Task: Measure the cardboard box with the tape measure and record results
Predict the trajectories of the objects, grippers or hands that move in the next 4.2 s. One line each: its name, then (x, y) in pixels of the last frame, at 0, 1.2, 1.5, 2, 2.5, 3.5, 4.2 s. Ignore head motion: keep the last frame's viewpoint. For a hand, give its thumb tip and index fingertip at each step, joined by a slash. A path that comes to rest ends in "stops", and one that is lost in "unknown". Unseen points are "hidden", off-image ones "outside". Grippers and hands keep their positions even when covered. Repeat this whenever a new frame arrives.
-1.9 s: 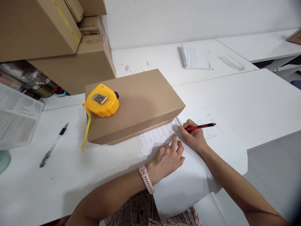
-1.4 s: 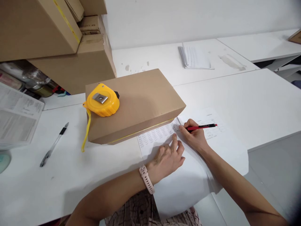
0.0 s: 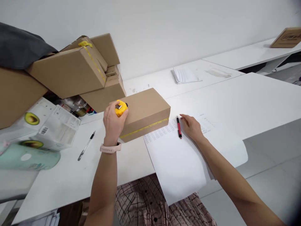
yellow tape measure: (121, 108) (93, 156) (88, 125) (103, 118) (103, 118) (162, 145) (136, 167)
left hand: (127, 112)/(121, 104) (74, 171)/(83, 150) (74, 124)/(82, 122) (92, 115)/(100, 115) (91, 115)/(100, 115) (148, 146)/(153, 140) (132, 177)/(126, 150)
right hand: (185, 120)/(180, 116) (188, 110)/(188, 110) (157, 92)/(159, 95) (152, 96)/(153, 98) (153, 97)/(155, 102) (127, 97)/(135, 100) (148, 74)/(146, 81)

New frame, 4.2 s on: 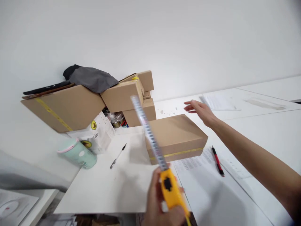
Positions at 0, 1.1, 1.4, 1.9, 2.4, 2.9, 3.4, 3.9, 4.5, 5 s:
yellow tape measure: (172, 191) (144, 140) (180, 166) (192, 178) (195, 180) (195, 183) outside outside (197, 196) (185, 175)
red and black pen: (217, 161) (217, 161) (217, 161) (217, 161) (217, 161) (217, 161) (217, 161) (217, 161) (217, 159) (225, 149)
closed cardboard box with yellow tape stripe: (176, 138) (171, 124) (170, 124) (171, 124) (171, 123) (171, 125) (164, 136) (166, 134) stops
left hand: (181, 200)/(165, 168) (152, 140)/(146, 131) (191, 168)/(183, 154) (202, 181)/(192, 167) (206, 188)/(191, 167) (207, 194)/(193, 171) outside/(204, 203) outside/(210, 208) (202, 206)/(192, 175) (199, 181)/(199, 166)
right hand: (189, 101)/(183, 106) (180, 101)/(183, 111) (178, 102)/(180, 108) (174, 102)/(180, 110) (171, 105)/(180, 110) (172, 105)/(181, 110) (183, 130)/(183, 133) (252, 142)/(240, 155) (215, 155)/(224, 162) (226, 148)/(224, 144)

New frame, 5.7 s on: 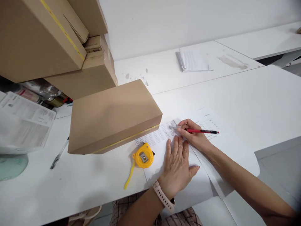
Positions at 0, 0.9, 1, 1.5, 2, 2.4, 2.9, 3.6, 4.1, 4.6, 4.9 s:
yellow tape measure: (144, 157) (144, 157) (144, 157) (144, 157) (144, 157) (144, 157) (144, 157) (144, 157) (144, 157) (147, 154) (149, 162)
red and black pen: (199, 131) (199, 130) (199, 129) (199, 129) (200, 129) (200, 129) (200, 129) (200, 128) (197, 131) (183, 133) (182, 142)
right hand: (177, 128)/(180, 129) (178, 129)/(185, 133) (178, 129)/(186, 133) (179, 129)/(186, 133) (180, 128)/(187, 133) (180, 129)/(187, 133) (180, 128)/(188, 132) (181, 128)/(188, 132) (186, 122)/(184, 119) (188, 125)/(176, 121) (188, 130)/(178, 124)

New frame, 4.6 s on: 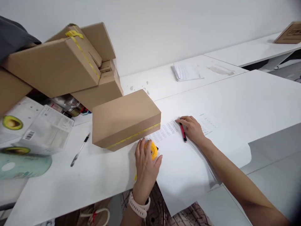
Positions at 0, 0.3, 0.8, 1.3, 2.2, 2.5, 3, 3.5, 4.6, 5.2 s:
yellow tape measure: (152, 150) (154, 156) (140, 193) (33, 151) (78, 127) (82, 126) (83, 125) (114, 154) (151, 148) (96, 186)
left hand: (158, 153)/(153, 141) (159, 162)/(151, 146) (140, 207)/(136, 172) (28, 143)/(39, 141) (70, 121)/(80, 122) (69, 121)/(83, 122) (70, 120)/(81, 121) (105, 167)/(116, 150) (132, 150)/(146, 143) (79, 203)/(79, 178)
right hand: (186, 124)/(176, 121) (185, 126)/(176, 122) (179, 172)/(173, 170) (176, 76)/(184, 78) (142, 95)/(141, 103) (143, 97)/(142, 106) (142, 99)/(144, 105) (143, 99)/(151, 105) (114, 101)/(123, 103) (148, 81)/(147, 90)

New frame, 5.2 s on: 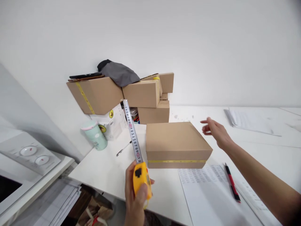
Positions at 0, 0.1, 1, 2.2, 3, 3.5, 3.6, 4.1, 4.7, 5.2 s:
yellow tape measure: (142, 180) (140, 174) (175, 168) (189, 193) outside outside outside (161, 133) (161, 131) (161, 131)
red and black pen: (232, 183) (232, 183) (232, 183) (232, 183) (232, 183) (232, 183) (232, 183) (229, 174) (236, 176) (252, 203)
closed cardboard box with yellow tape stripe: (177, 145) (177, 145) (182, 135) (180, 134) (170, 137) (173, 137) stops
left hand: (144, 179)/(137, 164) (140, 171)/(137, 162) (182, 166)/(175, 153) (194, 188)/(186, 173) outside/(179, 207) outside/(181, 205) outside/(180, 202) (166, 141)/(164, 129) outside/(207, 202) outside/(214, 199)
right hand: (206, 117)/(200, 123) (211, 129)/(203, 132) (194, 117)/(191, 122) (191, 120)/(178, 116) (194, 144)/(189, 140) (223, 183)/(215, 188) (206, 197)/(200, 200) (220, 178)/(218, 171) (238, 184)/(228, 176) (225, 185)/(226, 180)

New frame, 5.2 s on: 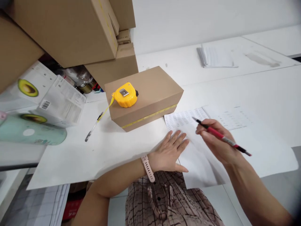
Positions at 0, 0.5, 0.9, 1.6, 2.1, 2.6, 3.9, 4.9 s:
red and black pen: (221, 136) (193, 122) (186, 123) (186, 129) (186, 129) (186, 128) (186, 127) (191, 126)
left hand: (189, 172)/(188, 140) (181, 169)/(179, 140) stops
right hand: (201, 131)/(201, 125) (173, 125)/(176, 128) (170, 126)/(174, 129) (172, 129)/(177, 133) (172, 129)/(177, 134) (172, 128)/(177, 133) (173, 127)/(178, 132) (176, 125)/(180, 129)

